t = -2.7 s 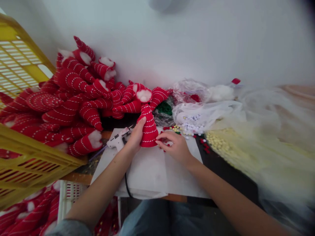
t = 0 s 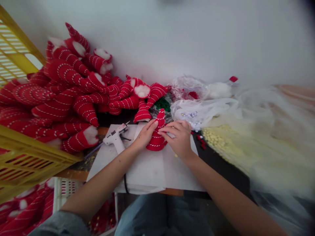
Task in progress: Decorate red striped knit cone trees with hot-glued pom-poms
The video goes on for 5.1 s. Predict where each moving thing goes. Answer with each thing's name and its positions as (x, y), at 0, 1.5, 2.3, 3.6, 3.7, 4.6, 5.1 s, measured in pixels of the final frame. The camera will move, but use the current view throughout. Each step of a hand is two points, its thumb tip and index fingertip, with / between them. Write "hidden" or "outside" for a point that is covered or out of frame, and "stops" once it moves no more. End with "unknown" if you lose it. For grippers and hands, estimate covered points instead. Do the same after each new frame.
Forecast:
red striped knit cone tree: (157, 134) (146, 125) (147, 127) (154, 132) (154, 133) (150, 129) (150, 130)
left hand: (158, 121)/(161, 123) (141, 114)/(148, 114) (144, 114)/(150, 115) (152, 118)/(157, 119) (153, 119)/(157, 119) (145, 115)/(153, 119) (146, 117)/(154, 119)
right hand: (159, 129)/(158, 131) (167, 126)/(163, 123) (165, 125)/(162, 123) (161, 128)/(158, 128) (162, 127)/(158, 128) (164, 126)/(170, 116) (164, 127)/(168, 118)

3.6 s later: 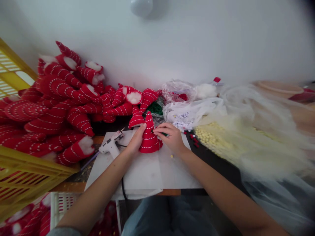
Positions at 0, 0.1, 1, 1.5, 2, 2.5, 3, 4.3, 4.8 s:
green pom-pom: hidden hidden (147, 126) (148, 127) (154, 131) (159, 136) (160, 137) (148, 127) hidden
left hand: (146, 123)/(151, 123) (146, 124)/(151, 124) (139, 121)/(147, 124) (140, 122)/(148, 124) (145, 123)/(150, 126) (156, 129)/(154, 130) (157, 130)/(155, 130) (141, 121)/(144, 121) (143, 121)/(144, 123)
right hand: (155, 131)/(151, 132) (155, 131)/(151, 132) (157, 129)/(162, 119) (157, 131)/(161, 121) (160, 128)/(165, 119) (161, 126)/(167, 121) (161, 125)/(166, 122) (163, 131)/(161, 127) (159, 130)/(158, 131)

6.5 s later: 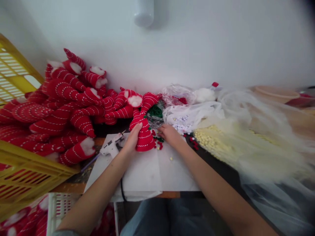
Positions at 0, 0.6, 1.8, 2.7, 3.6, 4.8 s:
green pom-pom: hidden hidden (152, 121) hidden (142, 116) (149, 118)
yellow pom-pom: hidden hidden (153, 128) hidden (145, 125) (152, 126)
yellow pom-pom: hidden hidden hidden hidden (153, 132) (150, 139)
left hand: (142, 124)/(144, 124) (144, 124)/(146, 124) (149, 126)/(148, 127) (151, 126)/(150, 128) (140, 123)/(148, 124) (146, 124)/(148, 127)
right hand: (158, 134)/(157, 132) (156, 134)/(154, 133) (156, 128)/(153, 128) (155, 129)/(152, 130) (154, 132)/(154, 132) (150, 139)/(149, 132)

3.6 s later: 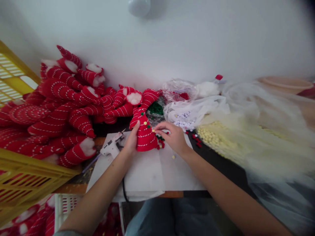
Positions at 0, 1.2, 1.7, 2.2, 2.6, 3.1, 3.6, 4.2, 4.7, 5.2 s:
red striped knit cone tree: (145, 134) (149, 135) (149, 135) (150, 135) (150, 136) (149, 135) (145, 132) (150, 136) (149, 136) (138, 128)
green pom-pom: (142, 114) (149, 116) (149, 116) (152, 116) (152, 116) (145, 115) (140, 113) (148, 116) hidden hidden
yellow pom-pom: (145, 123) (152, 124) (152, 124) (154, 125) (154, 125) (149, 122) (144, 120) (151, 124) hidden hidden
yellow pom-pom: (153, 130) (150, 138) (149, 137) (148, 136) (147, 135) (146, 134) (141, 132) (147, 136) (148, 137) (131, 129)
left hand: (140, 122)/(148, 122) (146, 123)/(149, 125) (146, 122)/(148, 126) (147, 124)/(150, 126) (147, 124)/(150, 127) (143, 122)/(148, 124) (139, 122)/(145, 122) (144, 123)/(150, 123) (144, 124)/(149, 124) (129, 121)/(136, 120)
right hand: (154, 130)/(154, 131) (151, 138)/(148, 130) (151, 137)/(148, 137) (153, 135)/(150, 136) (151, 136)/(148, 137) (164, 125)/(161, 125) (178, 135)/(175, 135) (152, 134)/(150, 136) (151, 134)/(149, 137) (152, 140)/(158, 136)

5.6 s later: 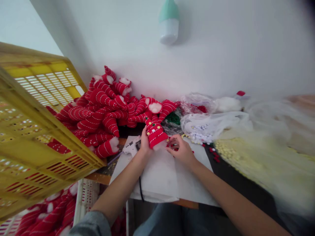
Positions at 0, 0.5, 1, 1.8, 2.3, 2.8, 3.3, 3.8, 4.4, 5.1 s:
red striped knit cone tree: (155, 132) (154, 135) (152, 129) outside hidden hidden hidden hidden hidden hidden
red striped knit cone tree: (155, 126) (155, 126) (155, 126) (155, 126) (155, 126) (155, 126) (154, 121) (170, 119) (165, 115) (101, 146)
left hand: (148, 126)/(155, 126) (148, 126)/(155, 126) (144, 120)/(155, 119) (99, 222)/(102, 221) unknown
right hand: (165, 148)/(170, 142) (167, 144)/(170, 144) (174, 141)/(171, 140) (171, 151)/(168, 142) (171, 151)/(167, 142) (171, 148)/(170, 146) (172, 143)/(171, 142) (181, 135)/(176, 133) (181, 139)/(175, 137) (127, 161)/(137, 150)

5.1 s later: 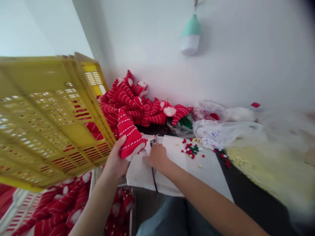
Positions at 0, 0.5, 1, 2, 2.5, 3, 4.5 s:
red striped knit cone tree: (129, 136) (147, 119) (187, 136) (188, 140) (188, 138) (181, 132) (173, 129)
white hot glue gun: (149, 146) (184, 128) (192, 131) (209, 137) (212, 137) (216, 138) (200, 145)
left hand: (126, 135)/(133, 131) (141, 115)/(151, 116) (185, 133)/(189, 135) (185, 140)/(193, 139) (187, 134)/(192, 137) (178, 129)/(183, 130) (171, 126)/(177, 127)
right hand: (142, 155)/(150, 146) (181, 137)/(181, 136) unknown

